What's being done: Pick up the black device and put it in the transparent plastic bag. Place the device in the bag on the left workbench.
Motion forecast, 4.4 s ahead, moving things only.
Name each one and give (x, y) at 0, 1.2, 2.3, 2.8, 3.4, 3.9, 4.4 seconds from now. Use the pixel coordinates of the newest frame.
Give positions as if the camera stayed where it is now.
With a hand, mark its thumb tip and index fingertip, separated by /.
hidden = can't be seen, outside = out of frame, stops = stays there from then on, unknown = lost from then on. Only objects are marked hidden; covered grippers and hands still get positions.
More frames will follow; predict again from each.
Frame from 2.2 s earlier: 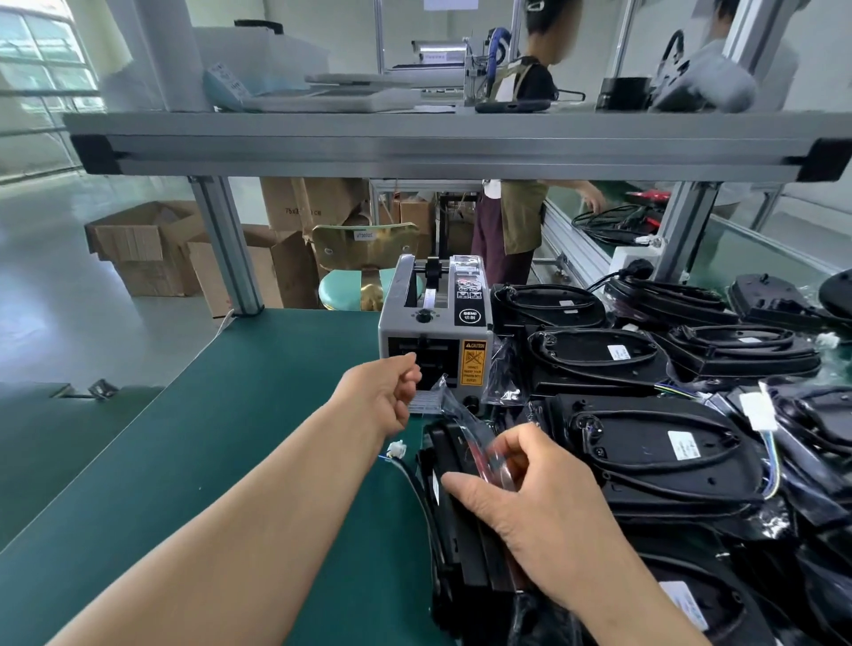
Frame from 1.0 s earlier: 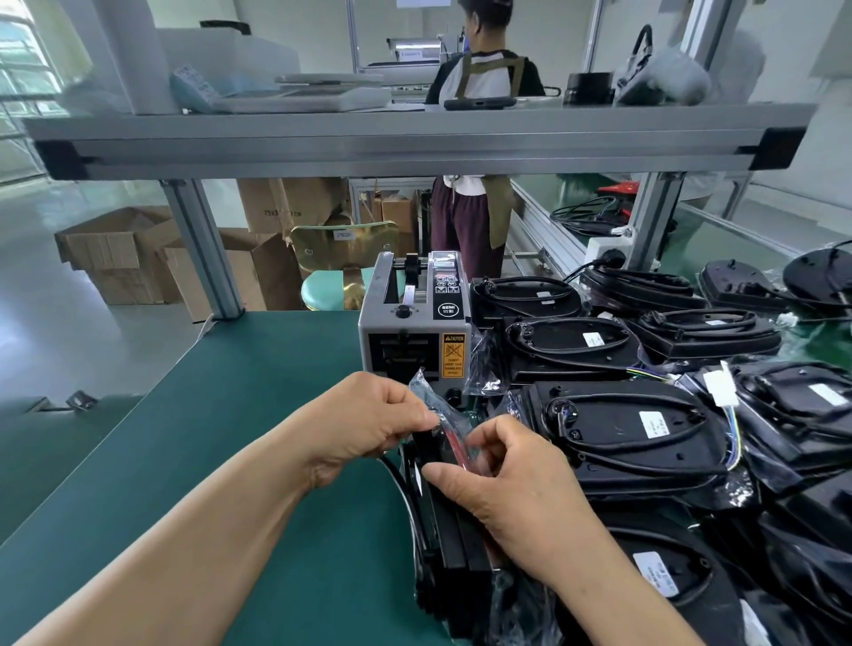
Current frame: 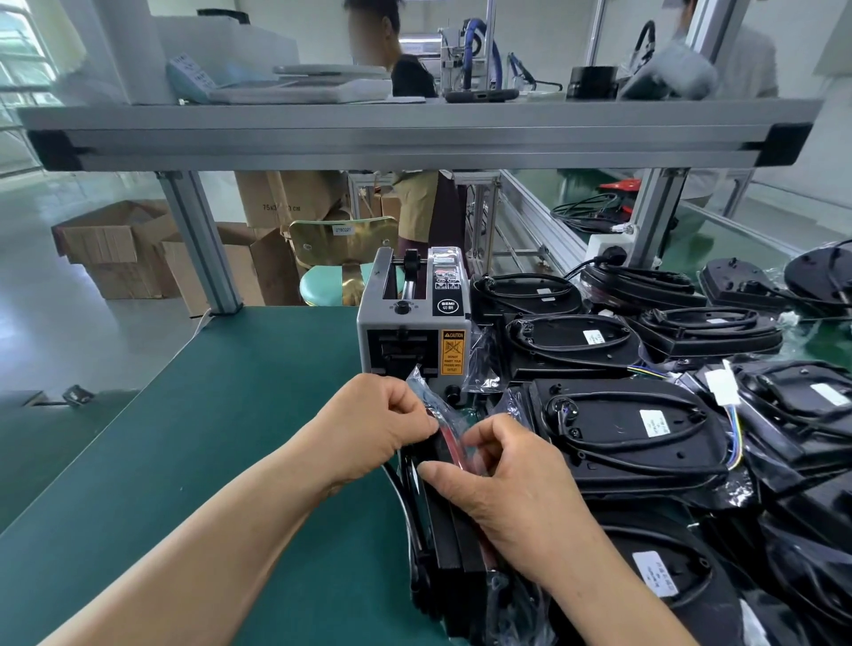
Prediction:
black device with clear plastic bag: (463, 519) (461, 520) (353, 489) (272, 398) (315, 306) (330, 319) (318, 315)
left hand: (436, 422)/(417, 429) (441, 458)/(453, 432) (262, 544)/(310, 480) (214, 394)/(240, 404) (307, 295)/(295, 333) (324, 309)/(311, 342) (292, 314)/(288, 338)
right hand: (417, 462)/(460, 444) (407, 479)/(458, 455) (323, 450)/(294, 420) (310, 357)/(307, 356) (319, 337)/(326, 288) (321, 321)/(329, 312) (289, 331)/(281, 315)

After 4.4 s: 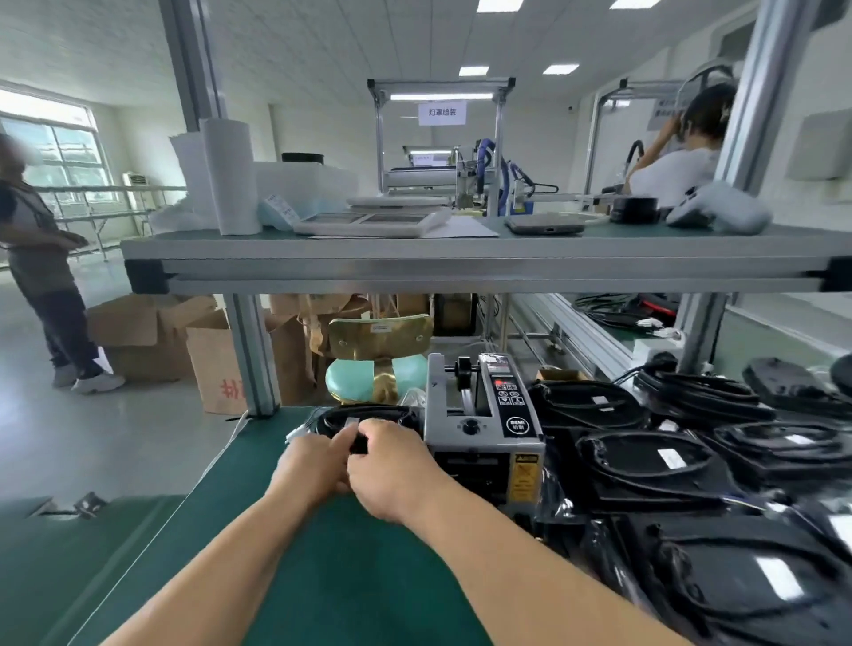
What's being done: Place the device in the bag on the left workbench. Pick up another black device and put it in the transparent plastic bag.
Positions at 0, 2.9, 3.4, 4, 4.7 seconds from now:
black device with clear plastic bag: (369, 425) (385, 450) stops

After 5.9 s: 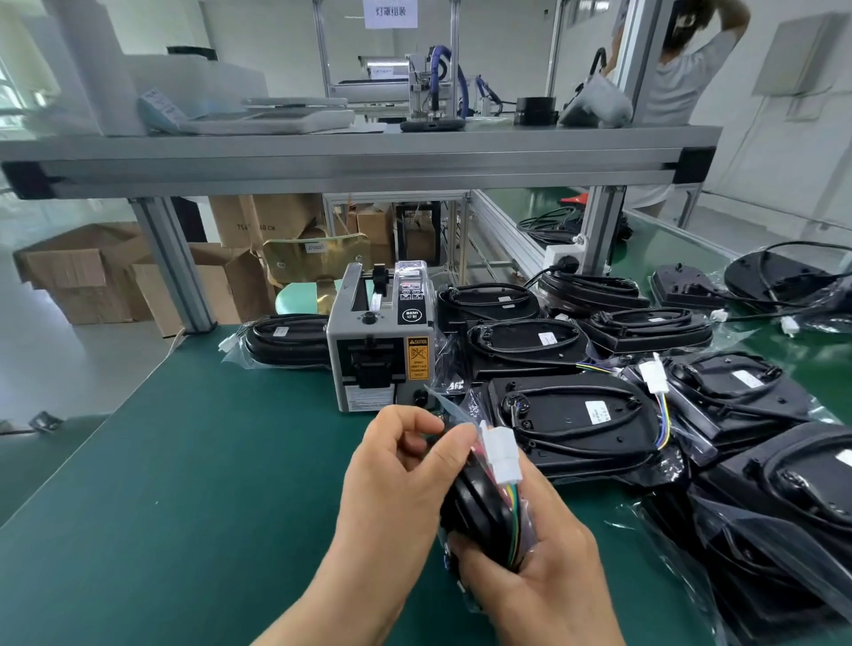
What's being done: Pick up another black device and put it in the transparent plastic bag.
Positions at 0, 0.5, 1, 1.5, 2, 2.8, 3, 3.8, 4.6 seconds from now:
black device with clear plastic bag: (475, 503) (429, 466) (435, 482) (440, 495) (440, 500) stops
left hand: (478, 424)/(452, 429) (473, 495)/(417, 397) unknown
right hand: (456, 554)/(462, 440) (390, 542)/(441, 413) unknown

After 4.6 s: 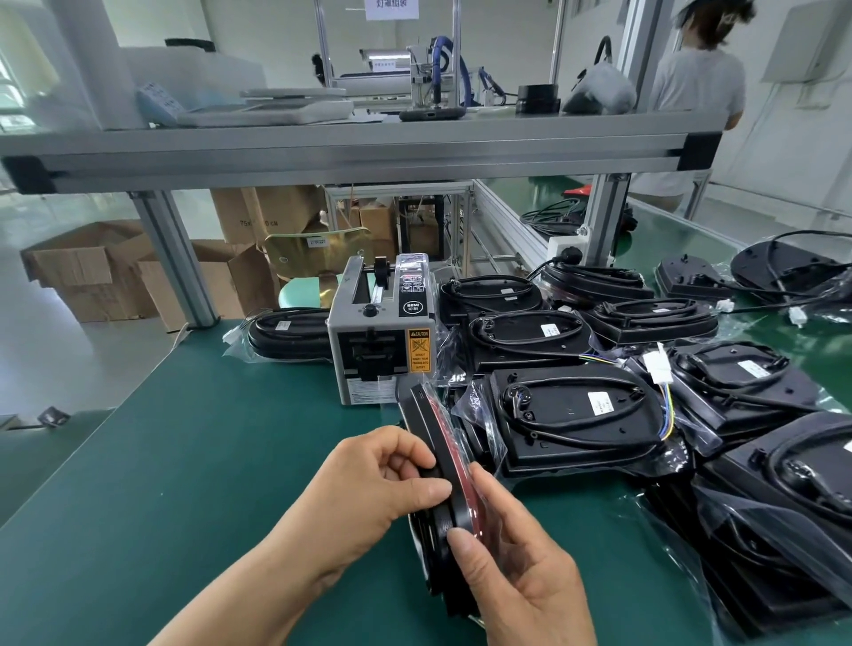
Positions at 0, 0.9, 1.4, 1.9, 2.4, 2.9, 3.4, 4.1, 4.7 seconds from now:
left hand: (447, 488)/(433, 468) (374, 351)/(380, 362) (371, 349)/(364, 354) (427, 386)/(414, 397) (424, 384)/(411, 394) (425, 385)/(412, 392) (431, 386)/(416, 393) (433, 428)/(428, 392) (458, 480)/(426, 455)
right hand: (439, 564)/(458, 479) (407, 419)/(425, 383) (405, 421)/(418, 390) (406, 426)/(407, 409) (409, 424)/(408, 408) (408, 425)/(407, 409) (407, 425)/(408, 402) (425, 453)/(446, 370) (466, 358)/(433, 355)

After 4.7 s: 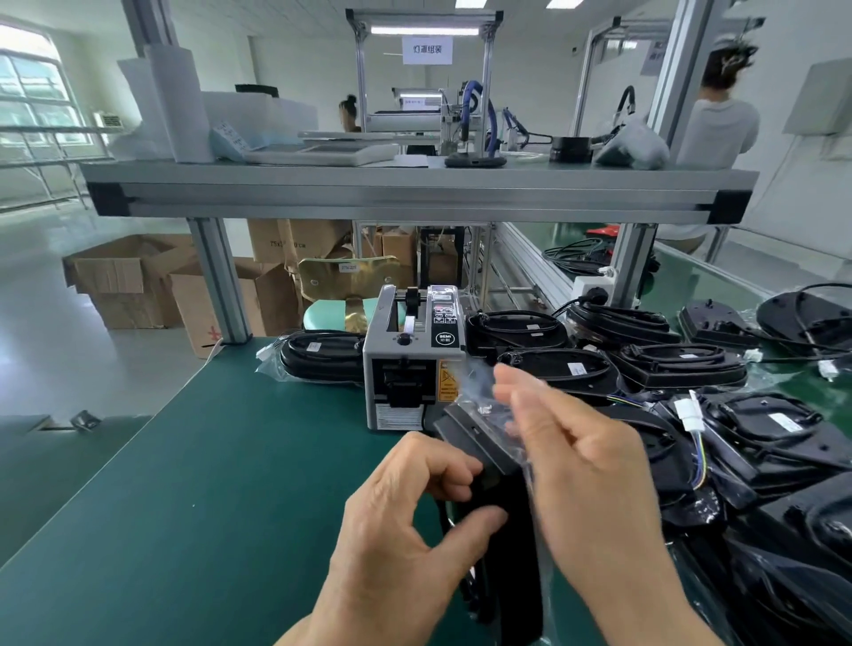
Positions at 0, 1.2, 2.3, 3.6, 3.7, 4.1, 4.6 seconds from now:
black device with clear plastic bag: (495, 522) (488, 466) (506, 507) (500, 508) (499, 508) (452, 463) (460, 502)
left hand: (502, 514)/(473, 487) (405, 378)/(405, 381) (514, 435)/(507, 448) (503, 452)/(473, 437) (495, 452)/(472, 438) (470, 436)/(439, 398) (477, 532)/(460, 461)
right hand: (512, 396)/(480, 390) (523, 464)/(503, 390) (543, 471)/(510, 415) (534, 481)/(512, 408) (533, 479)/(513, 406) (490, 468)/(470, 402) (485, 516)/(510, 468)

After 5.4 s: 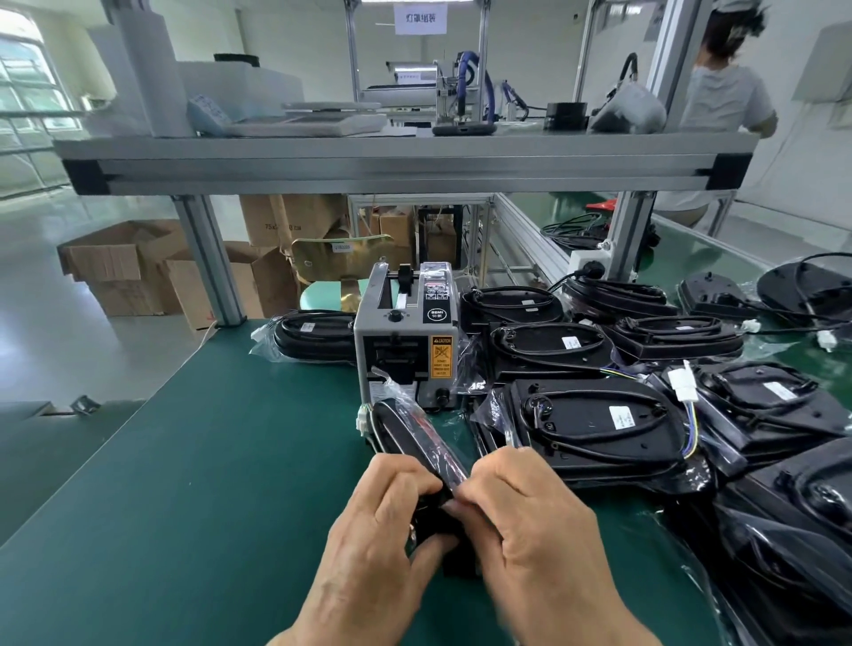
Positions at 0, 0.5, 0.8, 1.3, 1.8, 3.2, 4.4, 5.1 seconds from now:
black device with clear plastic bag: (426, 482) (459, 479) (464, 473) (475, 470) (474, 474) (475, 486) stops
left hand: (455, 541)/(443, 489) (473, 521)/(469, 492) (402, 364)/(407, 371) (394, 355)/(390, 357) (392, 360)/(393, 368) (498, 480)/(478, 489) (492, 483)/(473, 493) (495, 492)/(478, 494)
right hand: (451, 499)/(464, 503) (476, 501)/(496, 496) (500, 507)/(518, 519) (519, 495)/(541, 512) (512, 503)/(533, 520) (501, 498)/(515, 503) stops

